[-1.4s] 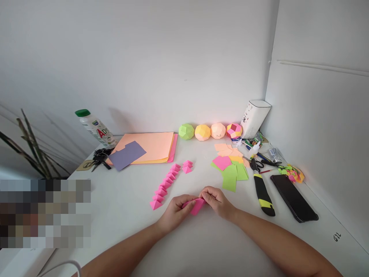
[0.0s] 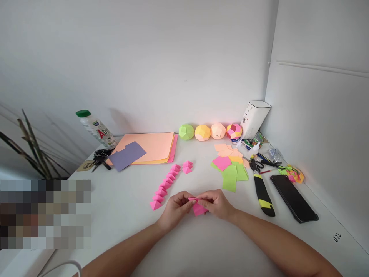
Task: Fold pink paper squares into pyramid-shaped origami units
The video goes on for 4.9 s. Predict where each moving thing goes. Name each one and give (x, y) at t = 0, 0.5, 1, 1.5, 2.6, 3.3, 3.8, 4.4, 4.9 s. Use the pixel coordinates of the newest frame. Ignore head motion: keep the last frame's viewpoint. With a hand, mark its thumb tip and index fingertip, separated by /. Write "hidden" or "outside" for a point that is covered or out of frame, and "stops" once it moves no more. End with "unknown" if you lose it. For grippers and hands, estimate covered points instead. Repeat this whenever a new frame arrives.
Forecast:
pink origami paper square: (199, 207) (199, 207) (199, 207) (199, 207) (197, 205) (196, 207) (197, 205) (196, 199) (197, 201)
left hand: (196, 199)/(194, 203) (196, 198)/(193, 203) (194, 197)/(191, 202) (193, 197)/(192, 199) (191, 197)/(188, 202) (194, 202)/(193, 206) (192, 197)/(189, 202) (193, 192)/(188, 192) (194, 197)/(192, 191)
right hand: (198, 202)/(193, 200) (199, 201)/(193, 202) (198, 201)/(194, 202) (198, 201)/(195, 204) (200, 198)/(202, 204) (201, 203)/(201, 206) (200, 198)/(201, 202) (201, 195)/(199, 196) (200, 204)/(198, 189)

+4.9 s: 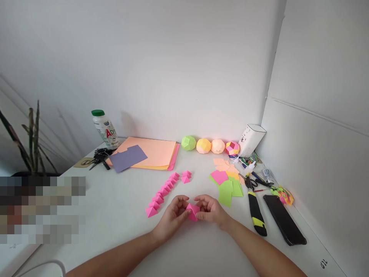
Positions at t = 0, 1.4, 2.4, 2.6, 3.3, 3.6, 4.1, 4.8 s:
left hand: (191, 207)/(188, 201) (192, 213)/(198, 211) (191, 213)/(195, 218) (191, 214)/(193, 220) (191, 213)/(192, 220) (191, 212)/(193, 218) (192, 210)/(193, 214) (192, 210)/(191, 218)
right hand: (196, 216)/(194, 200) (196, 210)/(200, 212) (196, 210)/(198, 212) (197, 210)/(199, 211) (198, 209)/(199, 211) (200, 204)/(200, 210) (197, 210)/(194, 213) (195, 212)/(192, 214)

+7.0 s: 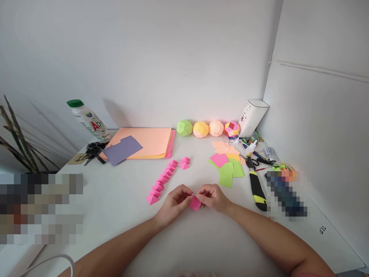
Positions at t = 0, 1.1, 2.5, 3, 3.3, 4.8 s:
left hand: (192, 196)/(191, 197) (192, 200)/(191, 204) (189, 191)/(188, 195) (188, 191)/(191, 189) (192, 197)/(195, 189) (195, 199)/(193, 196)
right hand: (197, 196)/(198, 200) (197, 201)/(198, 202) (198, 190)/(198, 193) (198, 191)/(196, 187) (197, 195)/(193, 189) (197, 193)/(201, 196)

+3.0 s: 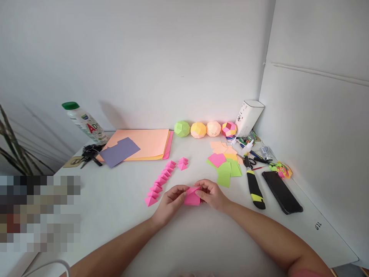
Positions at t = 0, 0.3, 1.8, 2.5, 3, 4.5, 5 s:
left hand: (186, 192)/(189, 189) (190, 197)/(193, 190) (193, 199)/(191, 197) (190, 198)/(195, 190) (190, 198)/(194, 188) (191, 197)/(192, 204) (190, 199)/(192, 205)
right hand: (196, 192)/(193, 187) (195, 195)/(192, 189) (195, 193)/(199, 196) (193, 199)/(200, 199) (194, 196)/(200, 198) (195, 195)/(196, 195) (196, 195)/(196, 195)

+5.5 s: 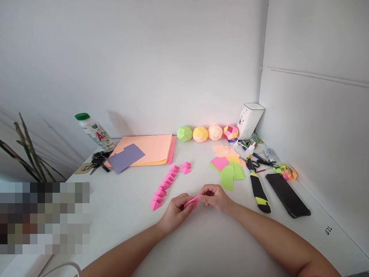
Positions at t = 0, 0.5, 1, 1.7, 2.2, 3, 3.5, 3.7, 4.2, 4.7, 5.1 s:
left hand: (194, 202)/(196, 209) (193, 202)/(196, 209) (193, 202)/(195, 209) (194, 199)/(196, 202) (194, 199)/(195, 204) (193, 199)/(195, 204) (192, 198)/(191, 205) (193, 199)/(192, 204) (189, 196)/(188, 202) (195, 203)/(194, 209) (191, 198)/(189, 203)

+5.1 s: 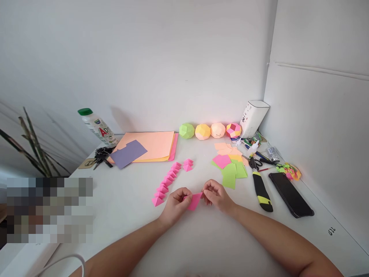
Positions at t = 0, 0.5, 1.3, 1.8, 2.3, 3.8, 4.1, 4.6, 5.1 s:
left hand: (193, 195)/(190, 201) (194, 197)/(192, 201) (193, 193)/(192, 201) (197, 199)/(198, 192) (196, 197)/(193, 196) (196, 198)/(199, 189) (196, 200)/(199, 191) stops
right hand: (204, 192)/(205, 192) (203, 193)/(206, 197) (200, 192)/(203, 196) (200, 194)/(204, 198) (199, 196)/(207, 202) (199, 197)/(202, 201) (199, 197)/(202, 201) (199, 199)/(204, 202) (199, 200)/(201, 204)

